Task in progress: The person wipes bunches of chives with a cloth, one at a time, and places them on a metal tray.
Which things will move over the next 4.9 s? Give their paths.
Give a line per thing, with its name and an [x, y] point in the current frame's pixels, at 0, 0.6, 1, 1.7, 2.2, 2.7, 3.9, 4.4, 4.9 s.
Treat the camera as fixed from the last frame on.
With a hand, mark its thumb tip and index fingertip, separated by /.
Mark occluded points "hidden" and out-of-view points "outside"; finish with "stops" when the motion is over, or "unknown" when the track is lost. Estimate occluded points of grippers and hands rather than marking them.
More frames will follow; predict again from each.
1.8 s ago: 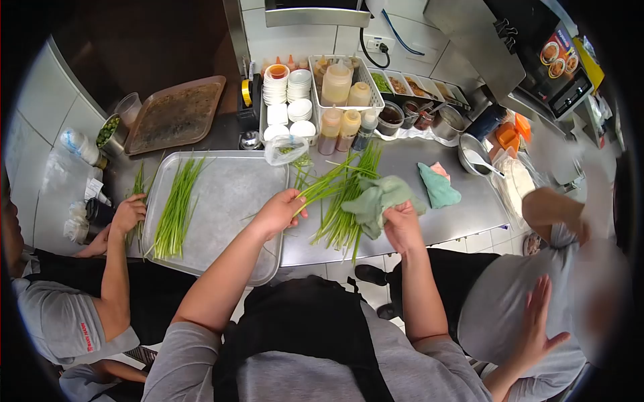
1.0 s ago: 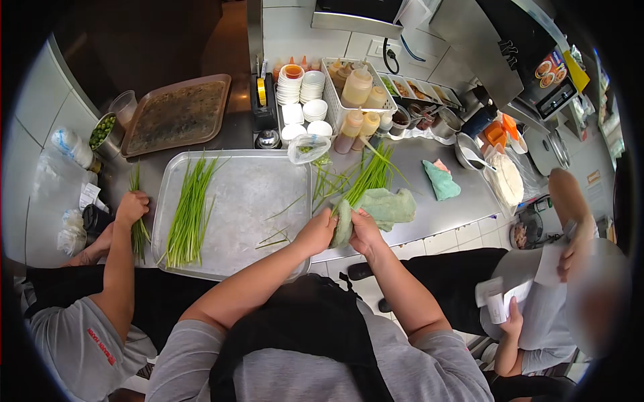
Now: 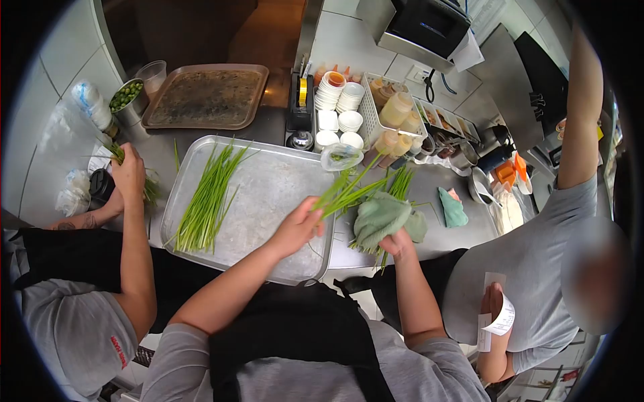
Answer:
bunch of chives: [344, 193] [380, 202] [349, 224] [301, 188] [361, 193] [356, 181] [336, 172] [330, 167] [351, 196]
left hand: [321, 208]/[328, 206] [356, 220]/[353, 222] [311, 245]/[305, 248] [284, 221]/[296, 222] [355, 229]/[354, 218] [366, 194]/[372, 199] [351, 187]/[358, 177] [340, 189]/[350, 181] [351, 223]/[357, 208]
right hand: [382, 205]/[371, 202] [367, 213]/[364, 210] [367, 203]/[361, 201] [384, 197]/[364, 200] [357, 216]/[351, 214] [362, 205]/[347, 211] [357, 212]/[349, 214] [382, 213]/[376, 202] [348, 222]/[346, 214]

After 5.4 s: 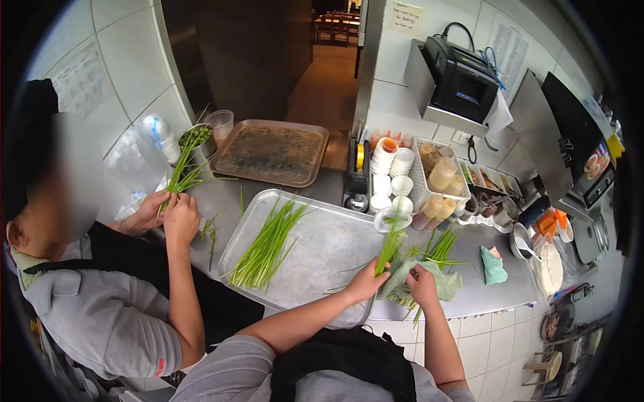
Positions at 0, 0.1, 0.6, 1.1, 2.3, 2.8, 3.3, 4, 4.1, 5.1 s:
light green cloth: [418, 280] [409, 281] [410, 278] [410, 278] [426, 279] [433, 281] [433, 283] [441, 294] [442, 291] [451, 293]
bunch of chives: [388, 246] [380, 243] [381, 244] [380, 242] [382, 254] [404, 249] [405, 264] [414, 238] [418, 239] [410, 234]
left hand: [388, 272]/[388, 262] [386, 270]/[385, 263] [383, 277]/[383, 270] [383, 274]/[382, 268] [383, 271]/[390, 272] [403, 268]/[410, 269] [395, 291]/[398, 290] [420, 269]/[424, 263] [422, 269]/[425, 261] [418, 246]/[425, 241]
right hand: [406, 271]/[407, 267] [416, 269]/[422, 269] [434, 270]/[440, 276] [443, 277]/[431, 263] [391, 289]/[406, 287] [422, 277]/[414, 269] [418, 260]/[424, 264] [425, 275]/[418, 268] [421, 284]/[417, 271] [422, 282]/[420, 273]

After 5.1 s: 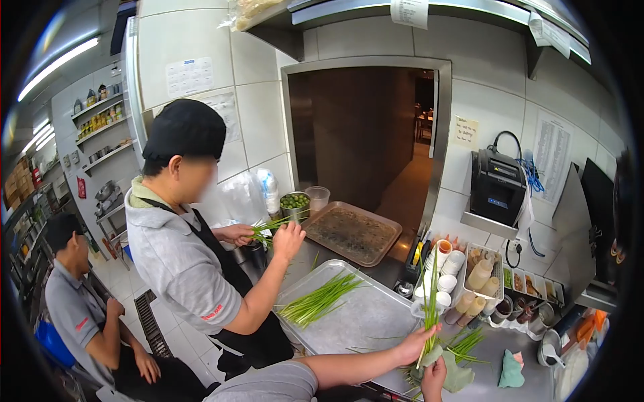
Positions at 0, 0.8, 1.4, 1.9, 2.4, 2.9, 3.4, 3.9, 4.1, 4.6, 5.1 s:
light green cloth: [449, 371] [436, 370] [434, 370] [434, 372] [439, 377] [442, 367] [440, 354] [432, 359] stops
bunch of chives: [430, 314] [426, 344] [423, 340] [424, 340] [431, 345] [432, 336] [373, 336] [422, 319] [413, 322] [399, 308] [405, 304]
left hand: [433, 324]/[441, 323] [410, 355]/[424, 338] [406, 356]/[416, 343] [407, 356]/[418, 342] [414, 355]/[423, 341] [406, 352]/[409, 342] [358, 338]/[363, 345] [414, 330]/[419, 332] [417, 330]/[417, 340] [404, 306]/[406, 316] [407, 319]/[416, 321]
right hand: [428, 357]/[430, 350] [420, 354]/[420, 350] [418, 353]/[417, 350] [416, 354]/[414, 351] [420, 356]/[421, 354] [421, 346]/[419, 345] [454, 335]/[445, 333] [400, 346]/[414, 334] [401, 346]/[410, 338] [399, 351]/[399, 349] [406, 344]/[409, 335]

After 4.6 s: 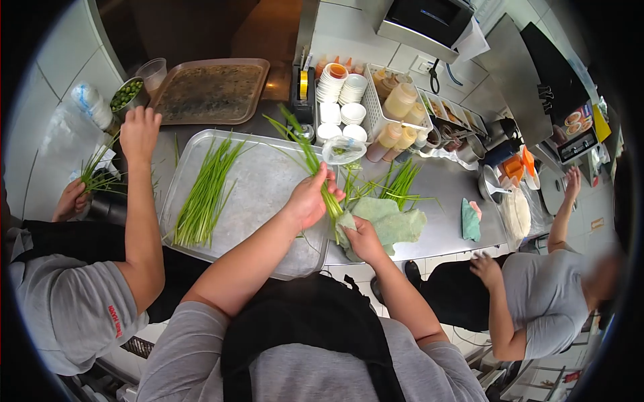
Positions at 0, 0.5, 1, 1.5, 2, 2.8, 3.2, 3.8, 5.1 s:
light green cloth: [384, 224] [387, 225] [380, 227] [383, 214] [411, 200] [457, 209] [446, 222] [429, 211] [395, 222]
bunch of chives: [316, 169] [324, 161] [273, 127] [202, 167] hidden hidden hidden hidden hidden
bunch of chives: hidden hidden hidden hidden hidden [397, 199] [378, 190] [368, 187] [382, 203]
left hand: [322, 163]/[331, 177] [337, 182]/[348, 181] [285, 152]/[293, 146] [184, 189]/[179, 182] [186, 188]/[179, 180] [378, 227]/[376, 219] [368, 212]/[364, 207] [357, 205]/[361, 208] [349, 223]/[349, 223]
right hand: [341, 224]/[339, 220] [345, 212]/[342, 197] [345, 226]/[339, 220] [439, 205]/[396, 187] [485, 187]/[448, 166] [500, 189]/[487, 171] [449, 220]/[447, 205] [436, 220]/[434, 213] [376, 207]/[373, 205]

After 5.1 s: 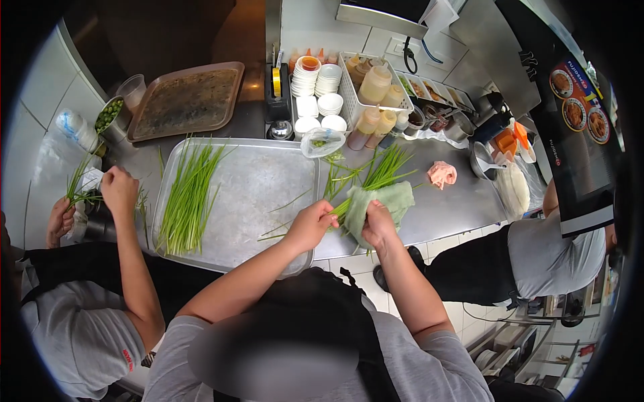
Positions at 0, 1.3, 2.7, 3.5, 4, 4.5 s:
light green cloth: [380, 209] [383, 208] [371, 198] [379, 205] [373, 203] [371, 204]
bunch of chives: [364, 191] [351, 183] [331, 164] [371, 161] [361, 164] [344, 200]
left hand: [332, 215]/[332, 215] [358, 201]/[365, 196] [339, 172]/[347, 161] [344, 194]/[355, 158] [341, 189]/[340, 201] [302, 232]/[298, 234]
right hand: [359, 196]/[355, 194] [358, 207]/[349, 206] [363, 168]/[352, 167] [353, 179]/[341, 177] [349, 188]/[341, 186] [369, 177]/[363, 173]

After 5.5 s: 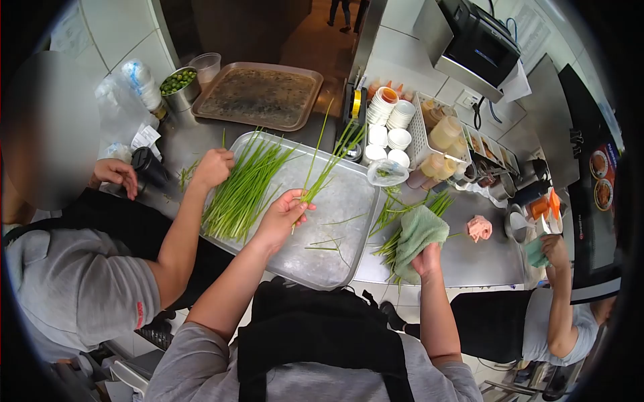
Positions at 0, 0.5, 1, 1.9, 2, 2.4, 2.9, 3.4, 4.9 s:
light green cloth: [419, 237] [416, 243] [415, 240] [449, 227] [462, 231] [493, 254] [470, 266] [443, 254] [442, 256]
bunch of chives: [324, 171] [413, 213] [407, 222] hidden hidden hidden hidden hidden hidden
left hand: [305, 202]/[308, 193] [388, 226]/[391, 218] [374, 234]/[374, 228] [330, 234]/[333, 219] [377, 255]/[378, 249] [399, 257]/[395, 245] [408, 232]/[408, 225] [405, 241]/[402, 231] [400, 218]/[396, 227]
right hand: [433, 222]/[418, 216] [399, 231]/[392, 224] [402, 223]/[399, 220] [474, 218]/[464, 209] [495, 224]/[486, 212] [529, 255]/[524, 240] [500, 264]/[491, 253] [444, 244]/[439, 238] [433, 252]/[434, 244]

